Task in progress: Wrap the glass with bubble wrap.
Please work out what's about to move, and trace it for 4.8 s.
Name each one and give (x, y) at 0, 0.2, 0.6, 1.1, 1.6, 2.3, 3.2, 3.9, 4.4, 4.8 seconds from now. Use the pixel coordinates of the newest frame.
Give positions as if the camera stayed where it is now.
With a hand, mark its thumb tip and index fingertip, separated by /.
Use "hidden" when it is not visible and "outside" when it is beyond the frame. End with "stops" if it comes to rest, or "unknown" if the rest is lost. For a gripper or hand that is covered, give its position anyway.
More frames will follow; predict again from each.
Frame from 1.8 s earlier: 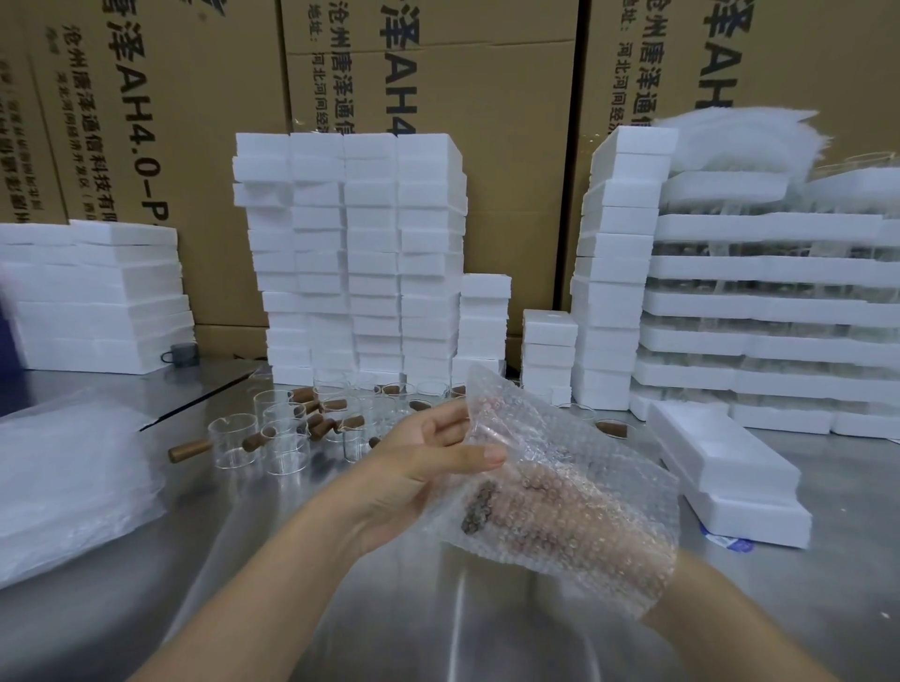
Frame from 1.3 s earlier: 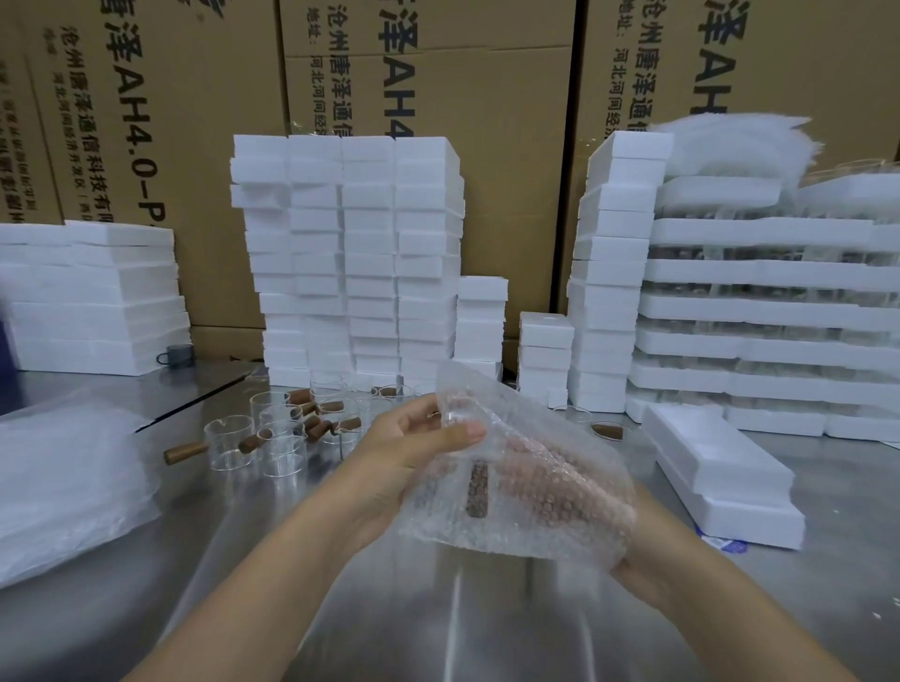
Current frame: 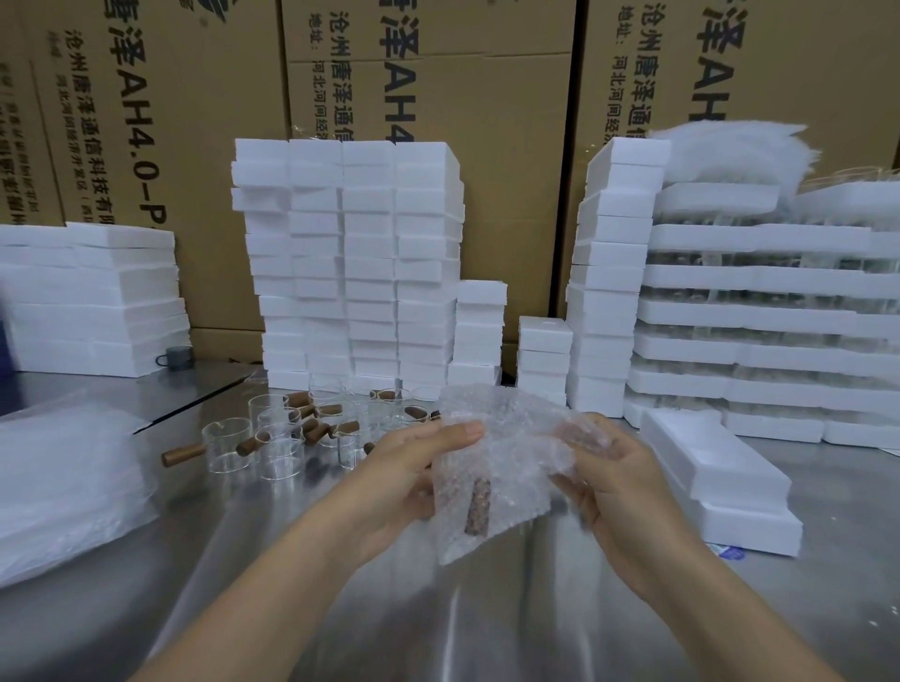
bubble wrap pouch: (503, 467) (488, 465) (482, 477) (474, 495) (471, 496) (498, 496) (472, 538) (481, 508) (479, 505) (475, 477)
glass cup with wooden handle: (481, 464) (474, 462) (475, 477) (477, 492) (473, 491) (494, 500) (472, 538) (481, 511) (479, 507) (475, 479)
left hand: (484, 423)/(492, 425) (479, 423)/(490, 428) (488, 434)/(493, 441) (501, 450)/(499, 456) (495, 438)/(504, 439) (506, 457)/(503, 451) (518, 523)/(519, 512) (515, 533)/(509, 472) (512, 528)/(509, 444) (502, 504)/(493, 418)
right hand: (536, 450)/(536, 433) (515, 462)/(520, 430) (519, 490)/(499, 451) (485, 507)/(461, 480) (471, 517)/(465, 482) (520, 471)/(524, 458) (497, 552)/(479, 520) (493, 548)/(463, 491) (483, 565)/(455, 497) (479, 543)/(461, 456)

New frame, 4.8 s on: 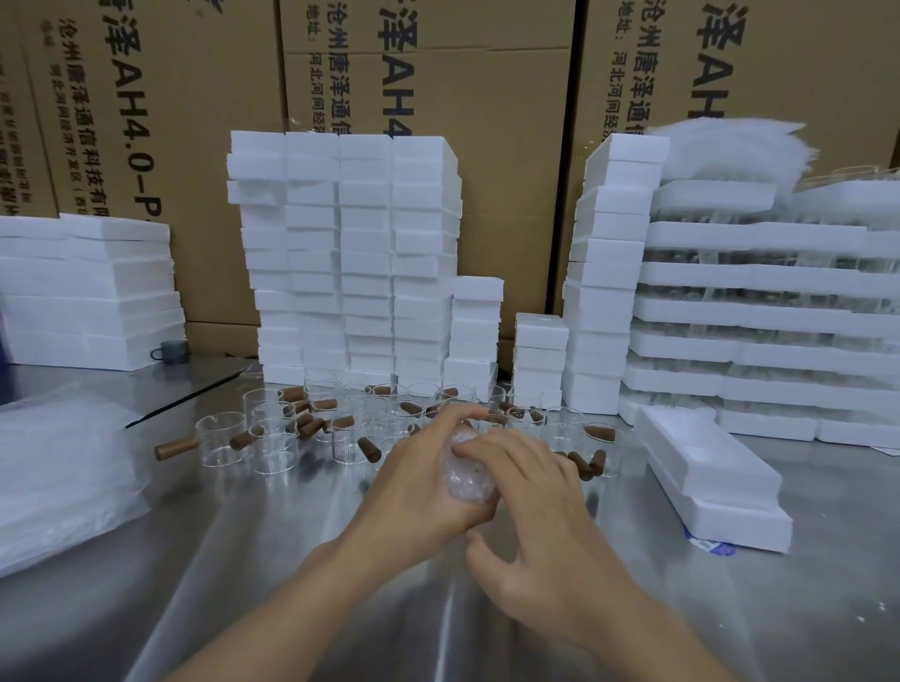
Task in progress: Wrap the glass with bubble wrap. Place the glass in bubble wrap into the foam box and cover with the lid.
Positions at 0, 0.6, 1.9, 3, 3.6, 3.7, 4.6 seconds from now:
bubble wrap pouch: (468, 471) (464, 480) (350, 356) (460, 495) (461, 508) (459, 509) (455, 515)
glass cup with wooden handle: (468, 474) (464, 482) (348, 364) (461, 496) (461, 509) (462, 510) (461, 517)
white foam box base: (707, 454) (707, 454) (478, 476) (469, 551) stops
left hand: (495, 498)/(487, 413) (505, 499)/(495, 421) (379, 356)/(362, 364) (473, 471)/(486, 447) (474, 474)/(491, 452) (477, 477)/(484, 446) (453, 456)/(451, 436)
right hand: (471, 537)/(453, 450) (480, 542)/(451, 477) (534, 503)/(523, 491) (506, 508)/(531, 495) (508, 499)/(516, 503) (508, 497)/(517, 500) (591, 458)/(597, 433)

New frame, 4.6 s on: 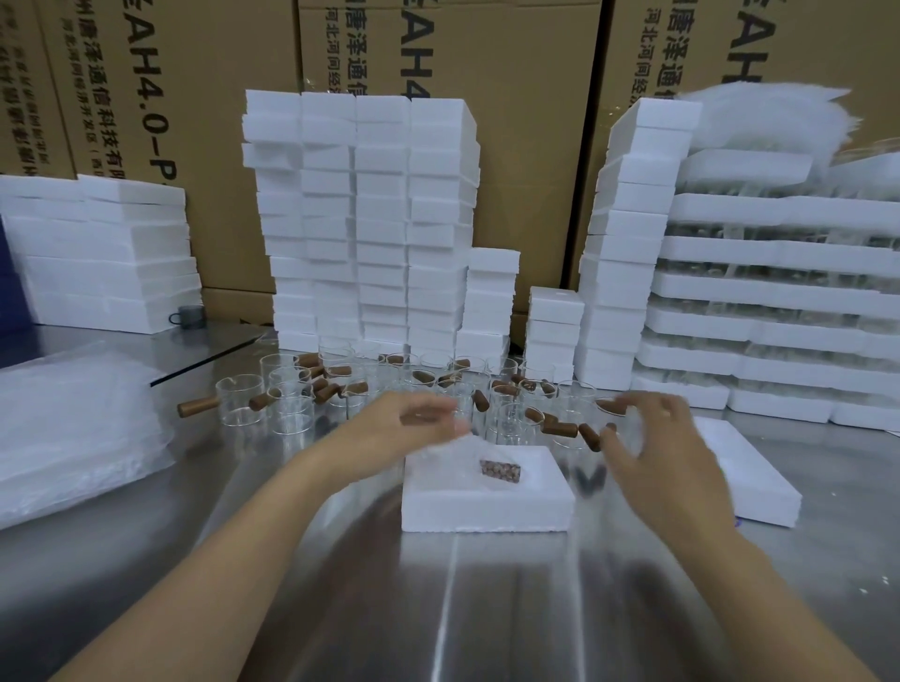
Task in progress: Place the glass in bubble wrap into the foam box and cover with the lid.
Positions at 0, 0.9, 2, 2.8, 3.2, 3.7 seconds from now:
white foam box base: (487, 495) (487, 495) (487, 495) (496, 519) stops
white foam box lid: (750, 471) (632, 349) (504, 426) (499, 464) stops
left hand: (467, 421)/(465, 403) (469, 419)/(455, 350) (455, 391)/(441, 412) (456, 423)/(433, 456) (456, 417)/(436, 464) (459, 420)/(424, 477)
right hand: (603, 429)/(610, 404) (657, 390)/(664, 366) (586, 387)/(570, 396) (543, 430)/(556, 457) (549, 424)/(547, 449) (548, 427)/(537, 453)

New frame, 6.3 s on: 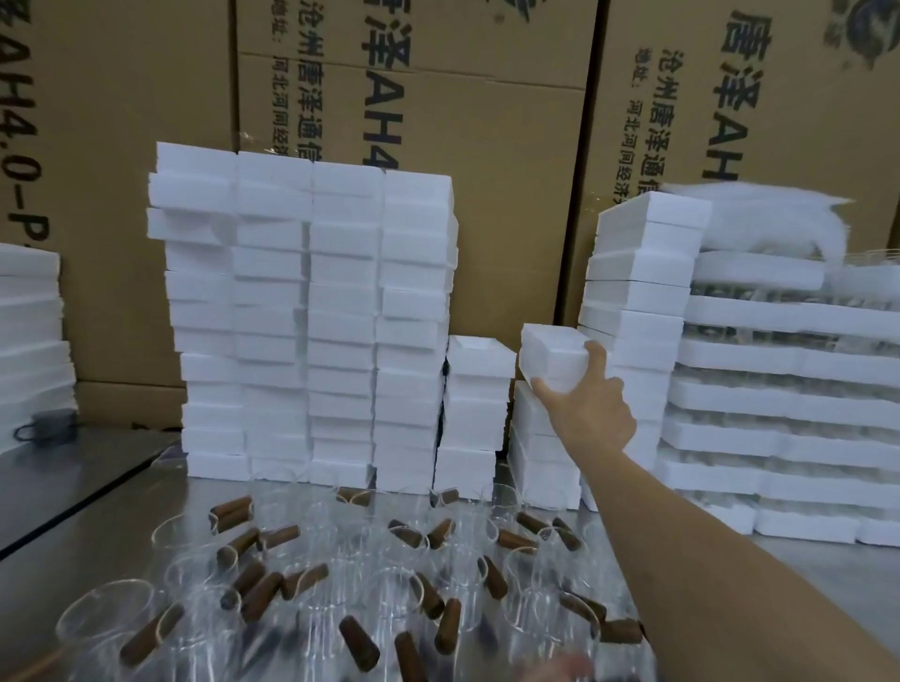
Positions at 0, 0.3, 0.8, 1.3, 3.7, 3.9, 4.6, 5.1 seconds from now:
pair of white foam box halves: (480, 368) (480, 368) (480, 368) hidden hidden hidden (873, 680) outside

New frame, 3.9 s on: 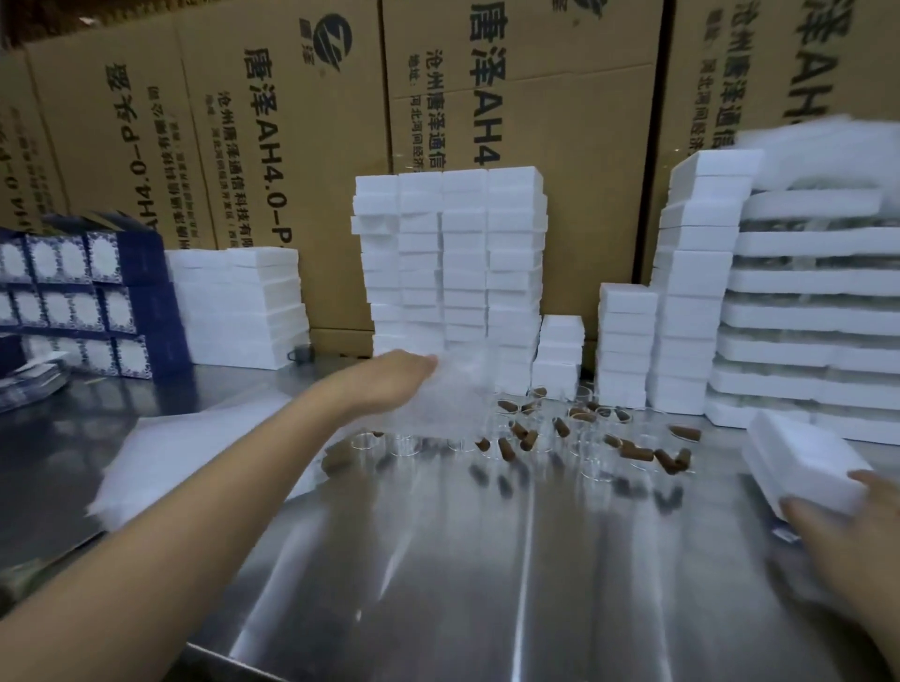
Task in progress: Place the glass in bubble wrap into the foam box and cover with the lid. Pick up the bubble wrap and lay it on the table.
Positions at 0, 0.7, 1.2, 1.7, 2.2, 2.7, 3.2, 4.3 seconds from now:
bubble wrap pouch: hidden (576, 576) (570, 538) stops
glass cup with wooden handle: (602, 458) (602, 458) (602, 458) (603, 459) (613, 470) (596, 433) (600, 414) (612, 403)

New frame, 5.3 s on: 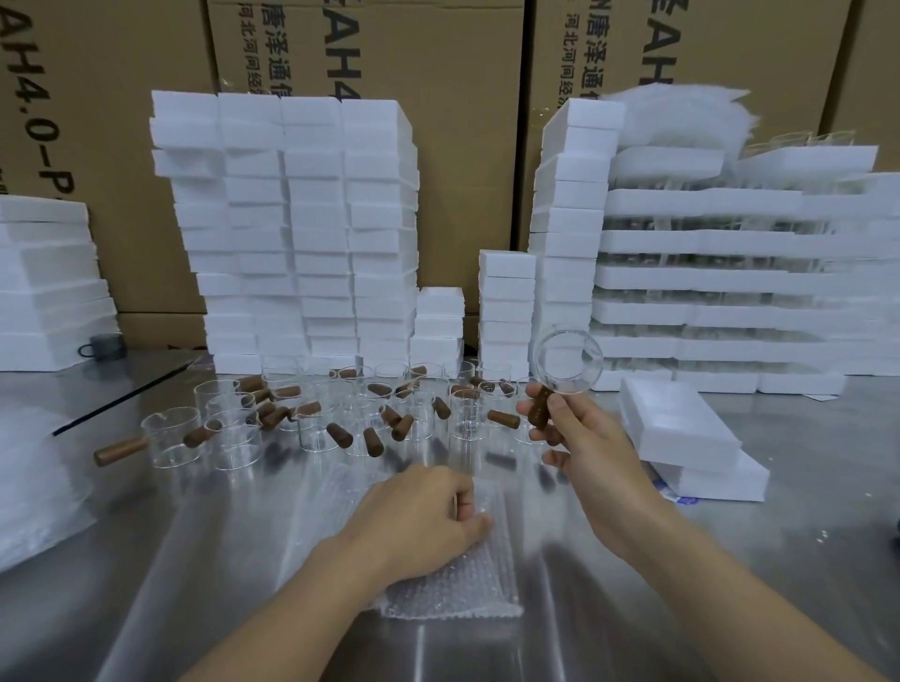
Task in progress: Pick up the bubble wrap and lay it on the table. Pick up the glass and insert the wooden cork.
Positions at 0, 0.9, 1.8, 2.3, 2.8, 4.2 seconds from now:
bubble wrap pouch: (443, 551) (423, 498) (458, 534) (458, 534) (458, 534) (489, 503)
glass cup with wooden handle: (567, 361) (480, 394) (496, 401) (494, 400) (464, 406) hidden
left hand: (492, 512)/(453, 521) (440, 409)/(430, 404) (485, 403)/(490, 399) (472, 400)/(495, 422) (437, 392)/(485, 426) (500, 439)/(491, 447)
right hand: (555, 396)/(527, 391) (517, 422)/(510, 425) (492, 439)/(510, 378) (498, 440)/(512, 375) (486, 453)/(494, 390) (498, 466)/(510, 497)

